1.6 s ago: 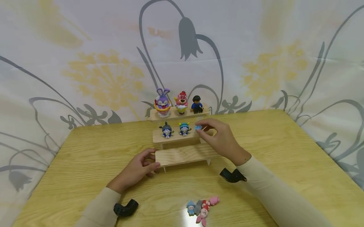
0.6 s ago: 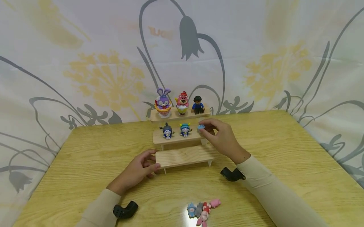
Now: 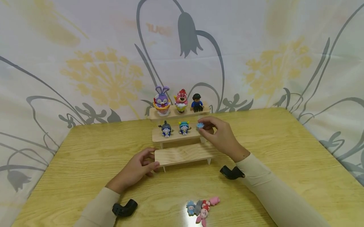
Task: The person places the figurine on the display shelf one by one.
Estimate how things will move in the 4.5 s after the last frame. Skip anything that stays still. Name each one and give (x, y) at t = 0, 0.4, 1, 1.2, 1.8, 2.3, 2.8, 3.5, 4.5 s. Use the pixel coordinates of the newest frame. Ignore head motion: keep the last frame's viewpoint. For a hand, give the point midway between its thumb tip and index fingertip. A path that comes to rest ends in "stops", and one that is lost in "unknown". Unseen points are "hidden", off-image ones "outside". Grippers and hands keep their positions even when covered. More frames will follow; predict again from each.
small blue figurine with wide hat: (191, 208) (191, 208) (191, 208) (191, 208) (191, 208) (191, 208) (191, 207) (190, 205) (187, 201)
right hand: (199, 126) (200, 126) (206, 126) (202, 137) (186, 182) (186, 197) (188, 209) (189, 205) (186, 202)

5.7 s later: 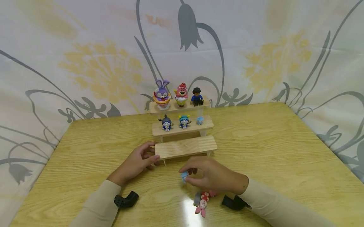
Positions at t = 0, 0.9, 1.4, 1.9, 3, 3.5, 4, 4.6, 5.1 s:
small blue figurine with wide hat: (185, 176) (178, 158) (173, 150) (170, 147) stops
right hand: (183, 177) (178, 158) (172, 150) (169, 147) (168, 148) (168, 148) (169, 148) (178, 150) (186, 160)

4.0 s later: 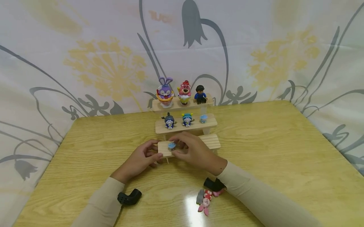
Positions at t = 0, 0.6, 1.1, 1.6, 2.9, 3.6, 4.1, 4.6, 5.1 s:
small pink figurine: (217, 193) (217, 193) (217, 193) (217, 193) (230, 199) (224, 190) (223, 189) (217, 188) (214, 188)
right hand: (172, 146) (181, 148) (189, 159) (198, 181) (223, 197) (218, 189) (218, 190) (216, 189) (212, 188)

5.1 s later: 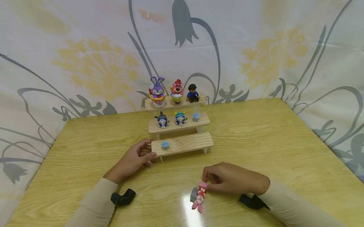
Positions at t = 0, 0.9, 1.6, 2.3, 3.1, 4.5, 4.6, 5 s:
small pink figurine: (203, 185) (204, 180) (206, 179) (206, 179) (203, 167) (182, 143) (181, 142) (178, 142)
right hand: (205, 185) (202, 180) (207, 179) (205, 179) (201, 167) (182, 145) (181, 144) (178, 143)

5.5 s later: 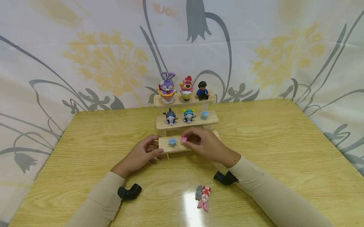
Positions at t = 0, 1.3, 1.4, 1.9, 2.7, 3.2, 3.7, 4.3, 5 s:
right hand: (184, 141) (194, 142) (195, 143) (197, 169) (202, 189) (198, 193) (201, 193) (206, 198) (208, 202)

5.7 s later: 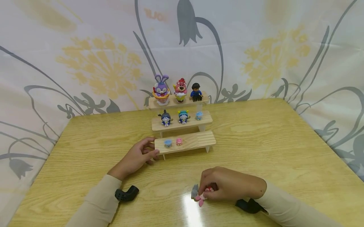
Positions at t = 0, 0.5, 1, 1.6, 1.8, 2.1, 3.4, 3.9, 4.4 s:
pink piglet figurine in red dotted outfit: (204, 195) (202, 190) (203, 191) (203, 185) (203, 183) (202, 180) (197, 163) (192, 153) (189, 145)
right hand: (202, 195) (201, 191) (202, 192) (201, 185) (201, 184) (199, 182) (196, 164) (190, 155) (188, 146)

